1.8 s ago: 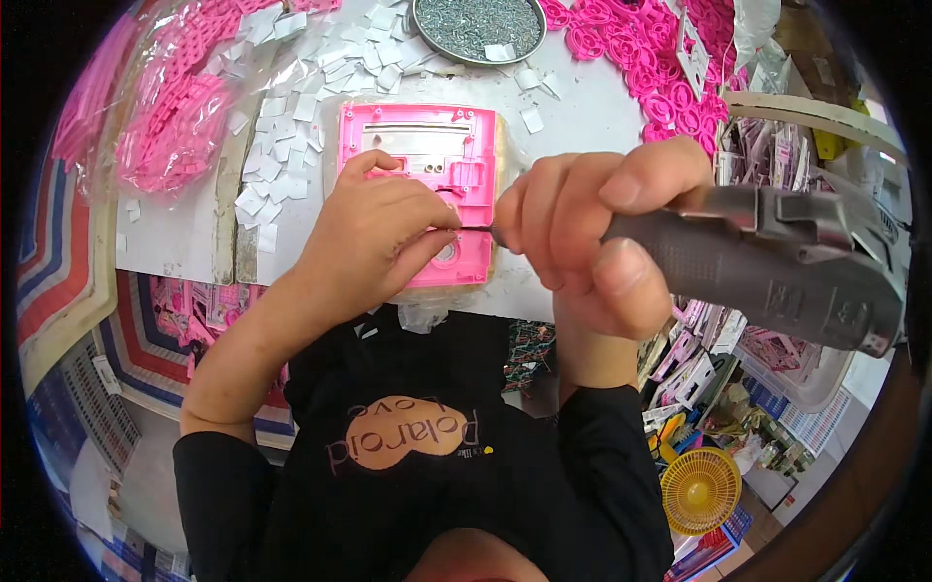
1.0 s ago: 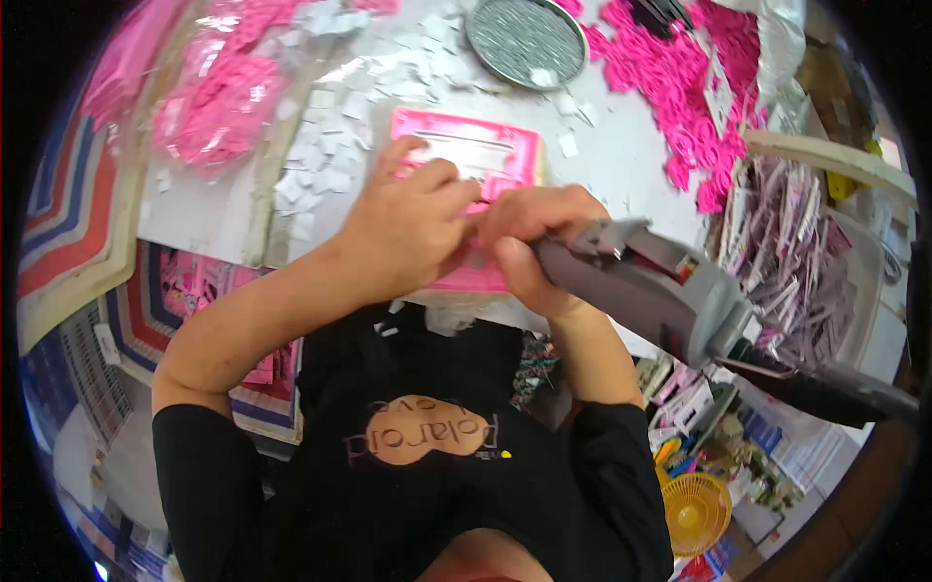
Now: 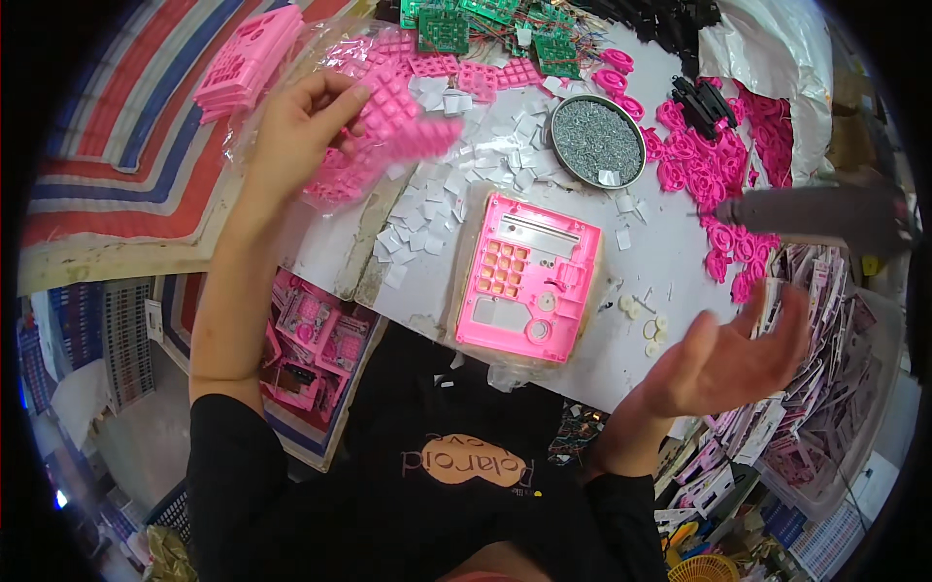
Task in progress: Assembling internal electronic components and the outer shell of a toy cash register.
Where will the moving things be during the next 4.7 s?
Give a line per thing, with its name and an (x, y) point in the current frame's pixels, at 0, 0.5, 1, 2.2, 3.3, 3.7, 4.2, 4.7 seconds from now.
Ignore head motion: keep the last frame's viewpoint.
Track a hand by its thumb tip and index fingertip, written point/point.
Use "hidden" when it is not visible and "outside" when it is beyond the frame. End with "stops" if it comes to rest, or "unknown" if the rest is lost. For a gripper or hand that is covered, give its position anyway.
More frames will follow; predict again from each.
pink keypad button piece: (384, 105) (478, 250) (497, 268) (515, 266) stops
pink keypad button piece: (424, 138) (449, 172) stops
brown circuit board with wires: hidden hidden hidden (561, 107) (455, 248) (458, 283) (446, 326) (441, 289)
left hand: (362, 94)/(366, 93) (473, 267)/(471, 247) (424, 265)/(435, 259) (493, 130)/(509, 116) (430, 267)/(445, 236) (436, 298)/(467, 261) (432, 336)/(475, 293) (417, 294)/(462, 245)
right hand: (710, 305)/(804, 307) (486, 267)/(500, 235) (507, 266)/(516, 246) (580, 227)/(586, 142) (586, 267)/(576, 259) (495, 256)/(492, 273) (508, 267)/(501, 298) (488, 293)/(496, 299)

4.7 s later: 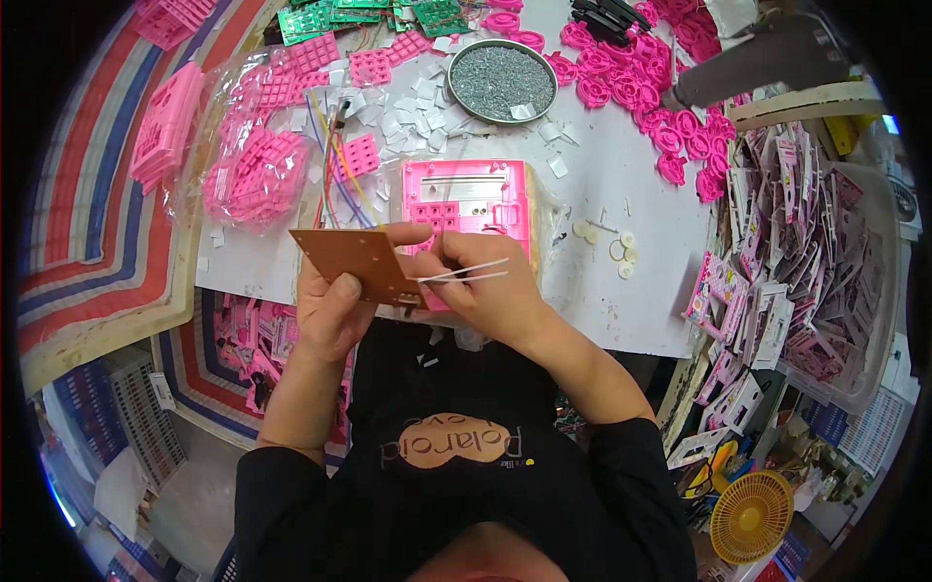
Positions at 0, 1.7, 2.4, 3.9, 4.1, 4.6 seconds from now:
grey electric screwdriver: (757, 61) (757, 61) (757, 61) (634, 211) (573, 244) (541, 246)
brown circuit board with wires: (360, 265) (435, 226) (442, 217) (440, 227) stops
left hand: (337, 276)/(375, 219) (410, 312)/(400, 267) (433, 311)/(437, 256) (462, 291)/(448, 290) (457, 294)/(451, 289) (454, 295)/(447, 289)
right hand: (426, 259)/(439, 263) (446, 215)/(446, 194) (452, 293)/(455, 237) (645, 254)/(604, 172) (618, 343)/(594, 251) (529, 332)/(529, 257)

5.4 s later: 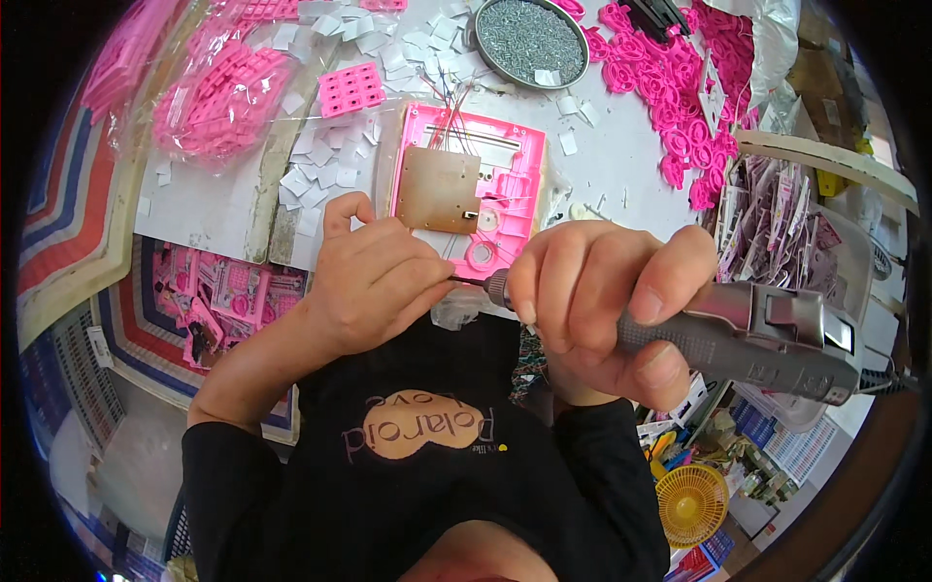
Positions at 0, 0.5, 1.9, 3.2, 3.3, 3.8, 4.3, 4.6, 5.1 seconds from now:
grey electric screwdriver: (706, 327) (662, 185) (706, 245) (679, 277) (676, 275) (620, 147) (679, 115) (774, 84) (774, 84)
small copper-coloured wired board: (429, 280) (429, 280) (429, 280) (429, 280) (429, 280) (429, 265) (428, 249) (428, 240) (423, 231)
left hand: (436, 283)/(444, 274) (422, 242)/(409, 240) (487, 35)/(483, 32) (418, 245)/(416, 236) (414, 243)/(411, 231) (436, 306)/(426, 283) (428, 296)/(426, 279) (411, 268)/(415, 256) (419, 243)/(412, 221)
right hand: (658, 386)/(656, 306) (529, 155)/(543, 132) (619, 244)/(617, 186) (548, 307)/(524, 249) (540, 308)/(514, 256) (417, 143)/(441, 121) (475, 117)/(495, 36) (447, 243)/(413, 201) (443, 238)/(429, 210)

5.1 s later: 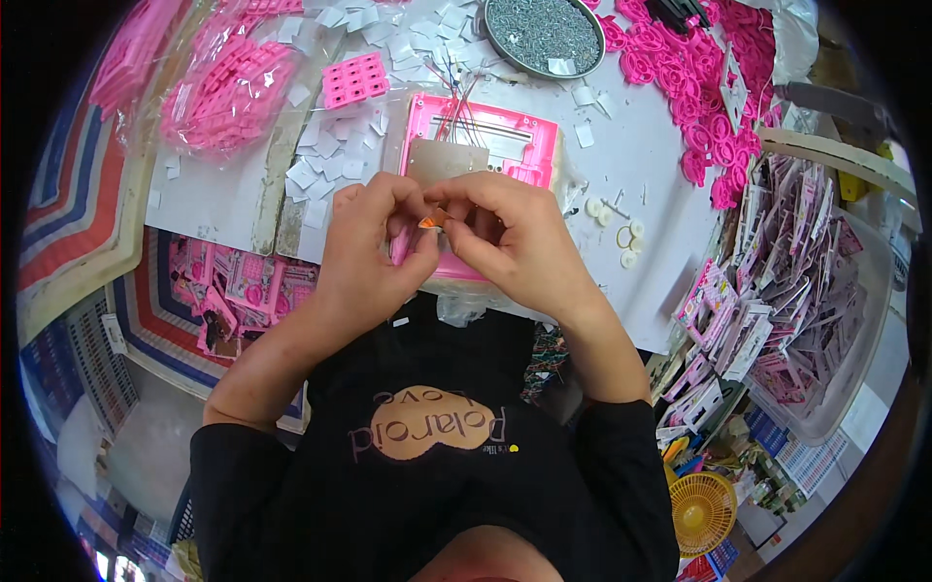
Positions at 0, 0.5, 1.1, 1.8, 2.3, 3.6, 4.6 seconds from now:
small copper-coloured wired board: (430, 224) (437, 217) (438, 213) (445, 216) (450, 226) (430, 241) (423, 239)
left hand: (427, 236)/(419, 214) (430, 230)/(430, 199) (422, 215)/(416, 214) (420, 221)/(418, 220) (439, 232)/(436, 224) (411, 231)/(420, 218) (401, 183)/(402, 162)
right hand: (451, 232)/(437, 202) (455, 220)/(454, 212) (458, 216)/(457, 208) (442, 240)/(451, 228) (457, 238)/(462, 226) (466, 254)/(465, 241) (440, 274)/(429, 250)

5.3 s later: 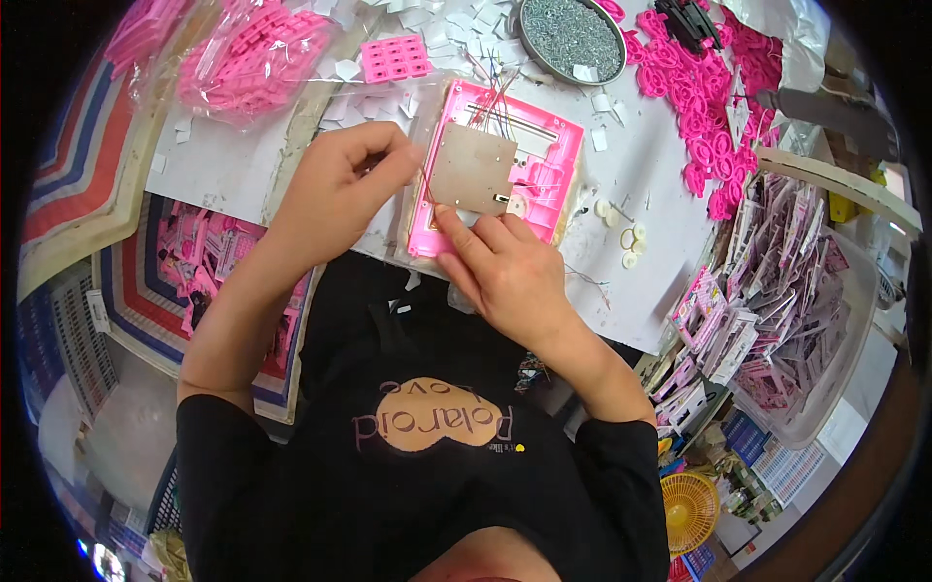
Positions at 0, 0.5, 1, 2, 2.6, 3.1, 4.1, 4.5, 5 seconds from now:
left hand: (415, 157)/(400, 178) (434, 186)/(439, 177) (479, 238)/(477, 227) (458, 273)/(494, 264) (462, 284)/(513, 270) (492, 118)/(476, 92) (485, 75)/(503, 63) (466, 78)/(480, 62) (498, 96)/(516, 74)
right hand: (450, 257)/(445, 215) (453, 263)/(445, 222) (509, 245)/(504, 216) (512, 277)/(514, 260) (536, 170)/(539, 151) (508, 127)/(526, 126) (543, 68)/(525, 34) (518, 115)/(526, 109) (518, 96)/(528, 89)

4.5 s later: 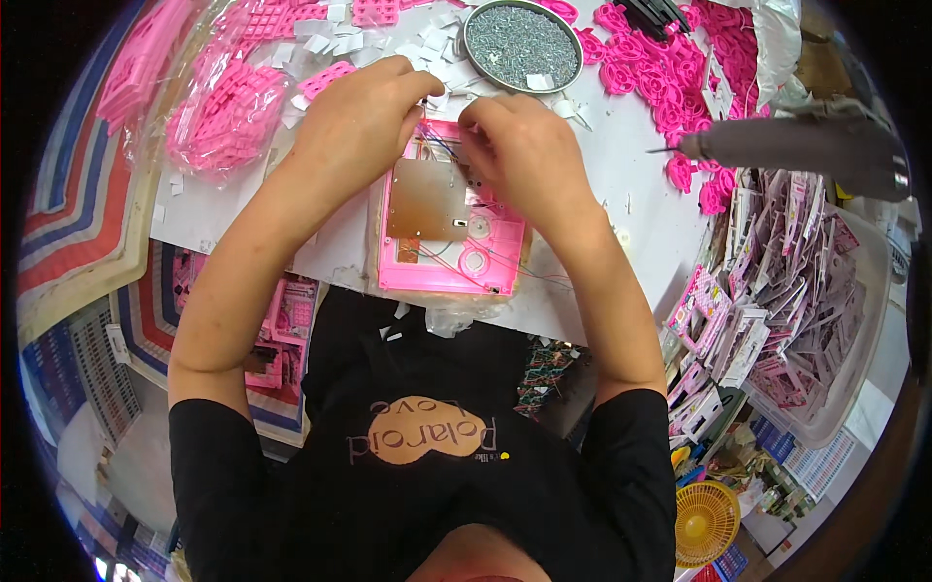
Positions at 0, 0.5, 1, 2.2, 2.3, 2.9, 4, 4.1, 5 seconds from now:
left hand: (415, 109)/(427, 90) (439, 123)/(451, 98) (452, 141)/(450, 128) (473, 163)/(472, 155) (473, 163)/(473, 155) (461, 173)/(462, 164) (464, 158)/(464, 153) (465, 159)/(466, 154) (425, 69)/(412, 62)
right hand: (469, 137)/(477, 129) (462, 118)/(471, 109) (501, 179)/(503, 174) (477, 231)/(483, 219) (477, 231)/(483, 219) (480, 228)/(480, 214) (490, 180)/(490, 168) (489, 181)/(489, 169) (486, 222)/(477, 184)

